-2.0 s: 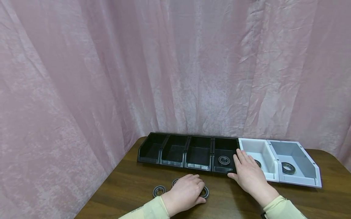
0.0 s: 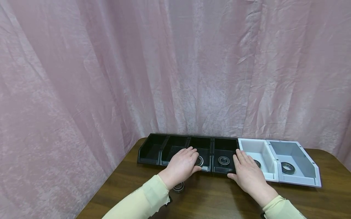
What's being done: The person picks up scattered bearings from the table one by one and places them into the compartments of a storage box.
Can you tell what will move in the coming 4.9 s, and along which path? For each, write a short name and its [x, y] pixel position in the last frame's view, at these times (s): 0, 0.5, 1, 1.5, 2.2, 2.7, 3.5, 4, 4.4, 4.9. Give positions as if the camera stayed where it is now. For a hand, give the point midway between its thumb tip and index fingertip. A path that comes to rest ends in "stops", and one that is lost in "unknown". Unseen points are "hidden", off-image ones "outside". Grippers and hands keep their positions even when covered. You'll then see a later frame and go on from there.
metal ball bearing: [198, 161] [198, 157] [199, 154] [199, 154] [200, 153] [201, 154] [201, 155] [200, 157] stops
left hand: [197, 160] [198, 156] [198, 154] [199, 153] [200, 152] [200, 153] [200, 155] [200, 157] [200, 160] [200, 162]

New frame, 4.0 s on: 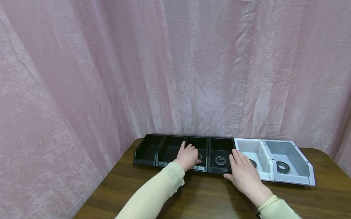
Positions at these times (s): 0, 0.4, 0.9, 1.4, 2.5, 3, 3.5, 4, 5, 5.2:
left hand: [197, 157] [197, 160] [196, 163] [195, 165] [199, 151] [199, 150] [197, 153] unknown

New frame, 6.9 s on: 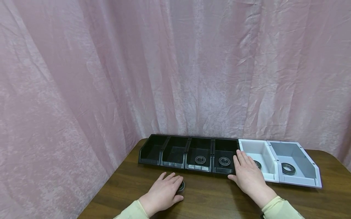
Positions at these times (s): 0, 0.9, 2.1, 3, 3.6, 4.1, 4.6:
metal ball bearing: [179, 186] [179, 185] [179, 185] [179, 185] [179, 185] [179, 181] [177, 173]
left hand: [182, 188] [179, 186] [179, 188] [180, 187] [180, 186] [179, 182] [177, 174]

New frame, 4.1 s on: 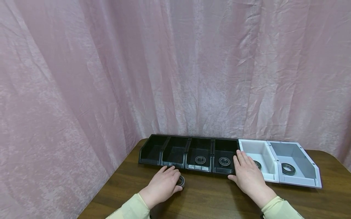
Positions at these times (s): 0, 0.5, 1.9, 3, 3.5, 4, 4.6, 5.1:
metal ball bearing: [179, 181] [177, 173] [174, 163] [173, 159] [173, 157] hidden hidden [175, 154]
left hand: [179, 182] [177, 174] [174, 163] [174, 159] [173, 158] unknown

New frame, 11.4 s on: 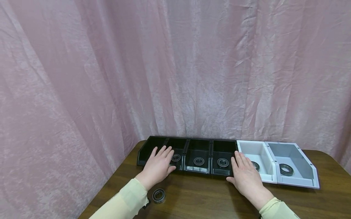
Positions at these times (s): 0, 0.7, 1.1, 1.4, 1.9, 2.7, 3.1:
left hand: [173, 158] [171, 168] [169, 175] [168, 180] [168, 187] [165, 192] [164, 193]

